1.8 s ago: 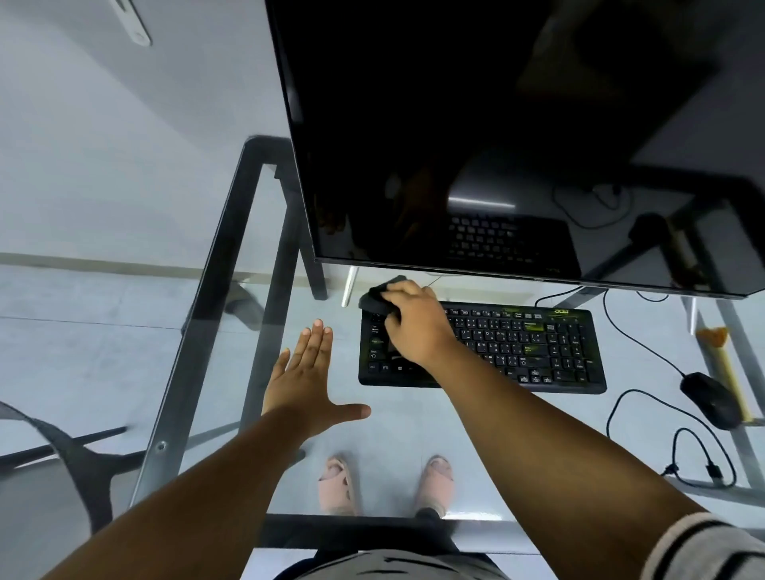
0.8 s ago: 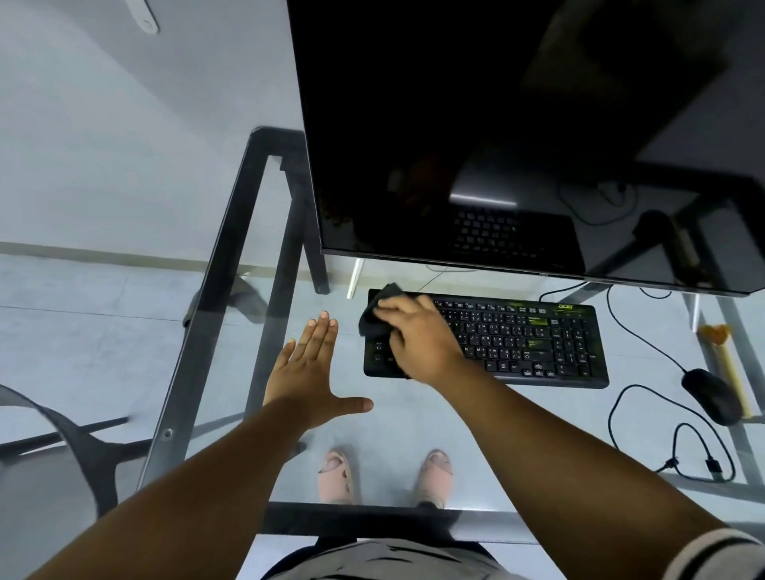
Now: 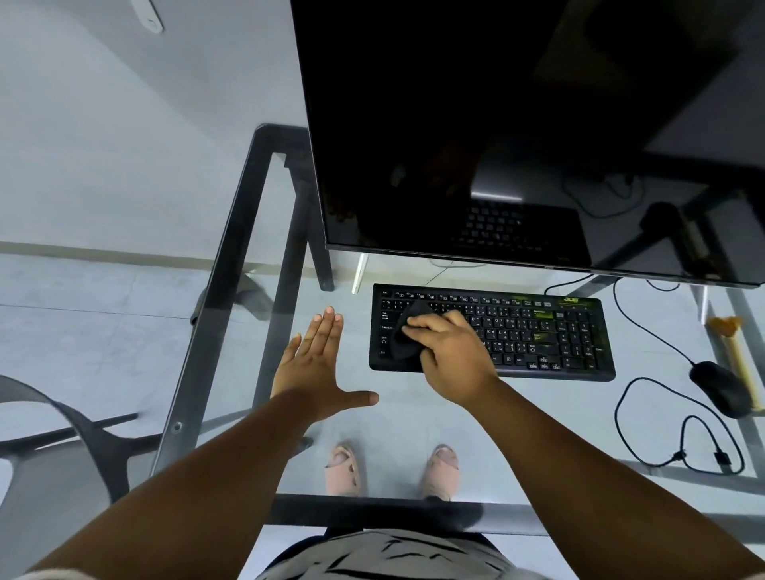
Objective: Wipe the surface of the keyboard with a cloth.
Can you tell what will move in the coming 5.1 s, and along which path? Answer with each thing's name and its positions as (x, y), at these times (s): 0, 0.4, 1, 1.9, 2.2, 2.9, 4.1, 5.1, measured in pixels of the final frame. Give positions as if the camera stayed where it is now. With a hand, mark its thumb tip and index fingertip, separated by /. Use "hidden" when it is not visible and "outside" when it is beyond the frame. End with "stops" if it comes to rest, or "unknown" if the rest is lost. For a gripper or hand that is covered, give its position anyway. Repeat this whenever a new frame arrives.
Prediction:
black cleaning cloth: (408, 332) (400, 361) (406, 351) (434, 376) (436, 358) (468, 368) (431, 303) (414, 289)
left hand: (379, 393)/(335, 311) (376, 399)/(336, 311) (376, 399)/(336, 311) (386, 388)/(379, 323) (391, 387)/(379, 324) (392, 386)/(379, 320) (401, 379)/(372, 307) (401, 380)/(367, 309)
right hand: (430, 348)/(405, 328) (419, 372)/(395, 362) (423, 367)/(400, 355) (450, 397)/(433, 380) (446, 382)/(434, 353) (479, 379)/(465, 356) (434, 317)/(432, 293) (424, 305)/(411, 280)

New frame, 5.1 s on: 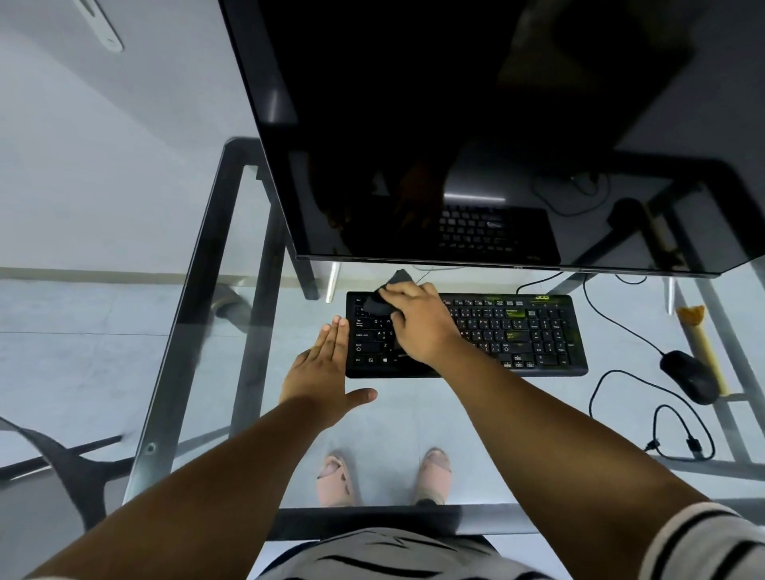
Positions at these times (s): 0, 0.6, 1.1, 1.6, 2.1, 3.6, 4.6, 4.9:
black cleaning cloth: (386, 295) (440, 322) (453, 326) (463, 305) (453, 311) (505, 320) (489, 336) (493, 333)
left hand: (377, 386)/(340, 317) (392, 374)/(350, 306) (441, 382)/(408, 293) (434, 378)/(402, 289) (425, 377)/(394, 286) (472, 373)/(433, 295) (460, 372)/(426, 311) (443, 371)/(401, 309)
right hand: (397, 310)/(383, 286) (455, 341)/(440, 317) (472, 336)/(449, 317) (480, 316)/(463, 295) (474, 323)/(450, 303) (525, 333)/(504, 309) (509, 350)/(484, 326) (508, 348)/(489, 324)

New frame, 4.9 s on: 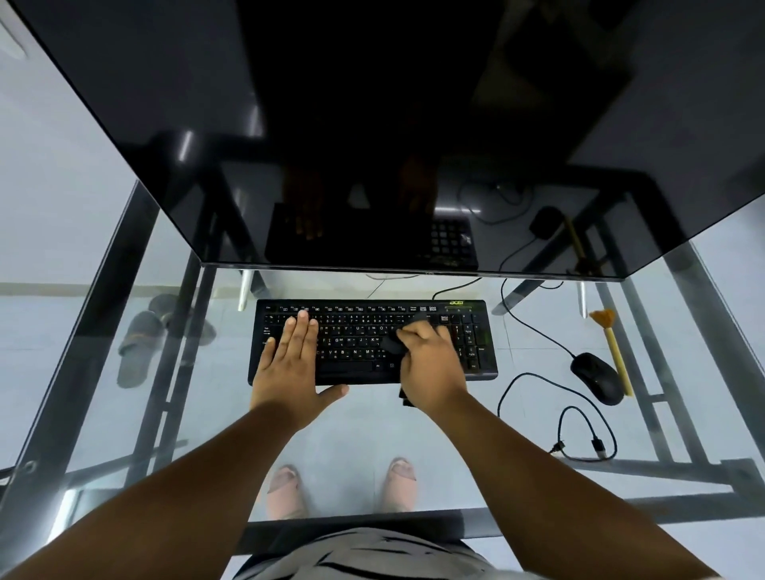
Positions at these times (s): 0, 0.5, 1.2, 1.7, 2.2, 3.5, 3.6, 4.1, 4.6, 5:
black cleaning cloth: (400, 338) (361, 343) (359, 346) (339, 350) (426, 366) (470, 369) (482, 356) (470, 335) (459, 333) (475, 316)
left hand: (348, 378)/(307, 316) (326, 384)/(295, 317) (308, 394)/(281, 323) (306, 393)/(274, 325) (345, 388)/(315, 322) (420, 373)/(383, 301) (420, 374)/(383, 302) (421, 375)/(384, 302) (421, 377)/(384, 301) (413, 382)/(382, 299)
right hand: (413, 353)/(399, 330) (373, 356)/(362, 331) (375, 361)/(360, 333) (355, 361)/(336, 337) (437, 385)/(421, 356) (483, 377)/(468, 350) (497, 368)/(484, 341) (485, 344)/(474, 325) (478, 342)/(464, 320) (492, 329)/(485, 311)

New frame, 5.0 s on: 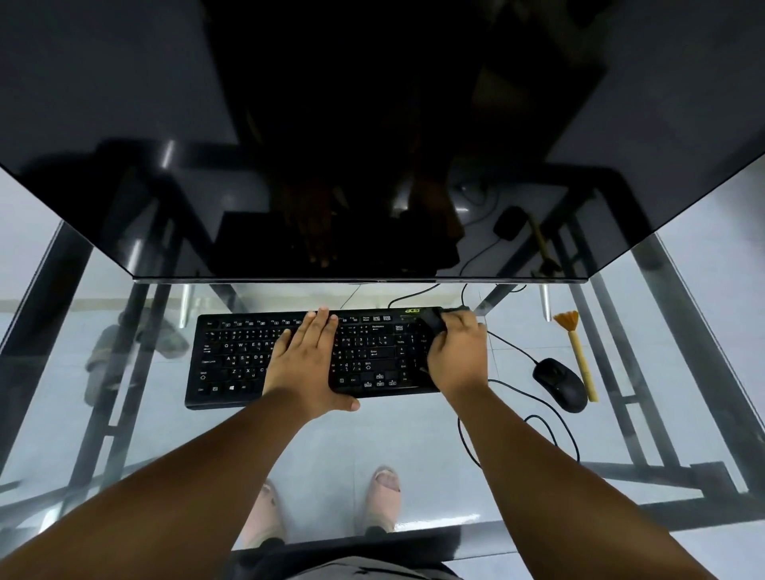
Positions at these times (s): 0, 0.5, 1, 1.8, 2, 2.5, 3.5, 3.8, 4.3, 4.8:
black cleaning cloth: (432, 324) (431, 318) (427, 319) (401, 321) (432, 318) (433, 317) (354, 332) (301, 340) (248, 353) (227, 363)
left hand: (364, 398)/(330, 310) (358, 400)/(326, 307) (355, 399)/(323, 307) (346, 400)/(306, 310) (338, 401)/(296, 311) (340, 400)/(291, 312) (287, 399)/(237, 321) (261, 401)/(214, 330) (217, 404)/(186, 344) (206, 414)/(176, 353)
right hand: (448, 337)/(442, 318) (448, 333)/(435, 316) (448, 330)/(430, 315) (421, 330)/(406, 312) (450, 331)/(439, 316) (453, 329)/(438, 313) (365, 347)/(360, 324) (313, 354)/(300, 330) (260, 364)/(252, 338) (242, 371)/(226, 346)

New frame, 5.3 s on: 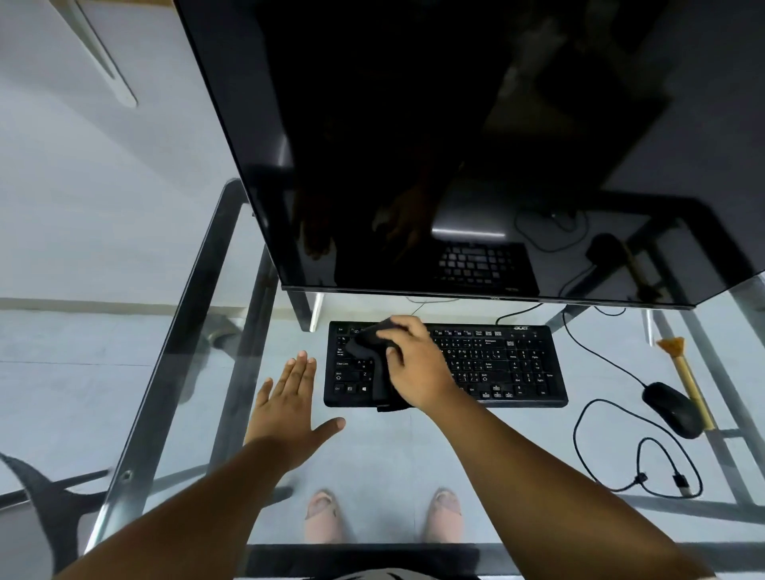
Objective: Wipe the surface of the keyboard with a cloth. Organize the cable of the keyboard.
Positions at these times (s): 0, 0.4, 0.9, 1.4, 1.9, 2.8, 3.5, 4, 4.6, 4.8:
black cleaning cloth: (379, 360) (419, 367) (613, 360) (732, 383) (721, 391) (746, 389) (740, 393) stops
black wired keyboard: (443, 364) (443, 364) (443, 364) (443, 364) (443, 364) (443, 364) (448, 363) (443, 363) (441, 338) (440, 334)
left hand: (343, 412)/(308, 354) (376, 400)/(335, 332) (536, 398)/(499, 325) (630, 394)/(587, 331) (612, 392)/(569, 340) (594, 383)/(557, 326) (418, 362)/(374, 316) (375, 354)/(335, 341) (392, 363)/(334, 318) (385, 370)/(340, 313)
right hand: (391, 350)/(379, 333) (437, 359)/(414, 337) (625, 375)/(615, 335) outside/(744, 354) (754, 401)/(734, 369) (721, 363)/(735, 347) (519, 358)/(540, 328) (519, 361)/(540, 356) (519, 329)/(528, 328) (516, 328)/(531, 320)

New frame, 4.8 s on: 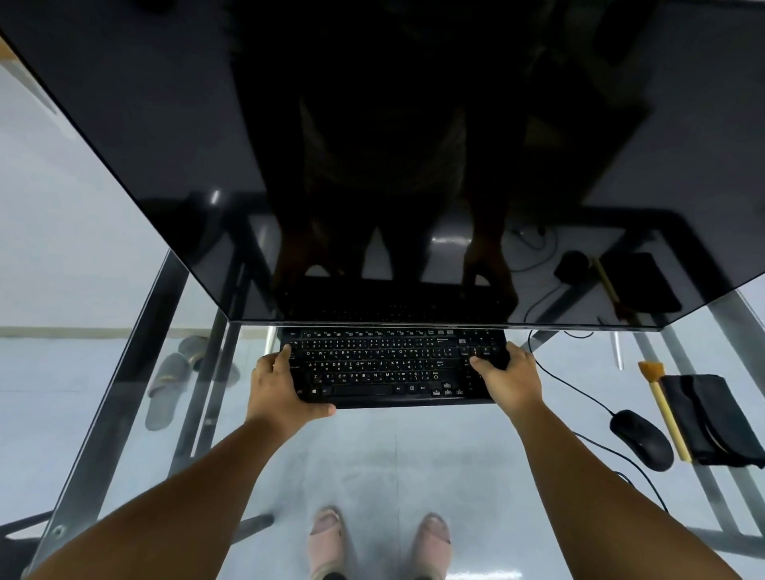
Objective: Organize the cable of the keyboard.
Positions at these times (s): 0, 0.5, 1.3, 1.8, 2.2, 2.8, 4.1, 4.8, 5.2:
black wired mouse: (642, 440) (642, 440) (642, 440) (642, 440) (642, 440) (632, 429) (593, 349) stops
left hand: (335, 407)/(291, 347) (333, 400)/(291, 343) (325, 396)/(293, 350) (325, 390)/(293, 344) (328, 389)/(300, 351) (465, 391)/(443, 347) (478, 397)/(452, 352) (483, 397)/(456, 350) (479, 395)/(457, 347)
right hand: (474, 358)/(492, 348) (463, 398)/(499, 348) (464, 401)/(501, 354) (465, 395)/(501, 350) (463, 391)/(503, 347) (624, 423)/(619, 389) (580, 352)/(606, 345) (581, 356)/(603, 346) (593, 363)/(605, 357)

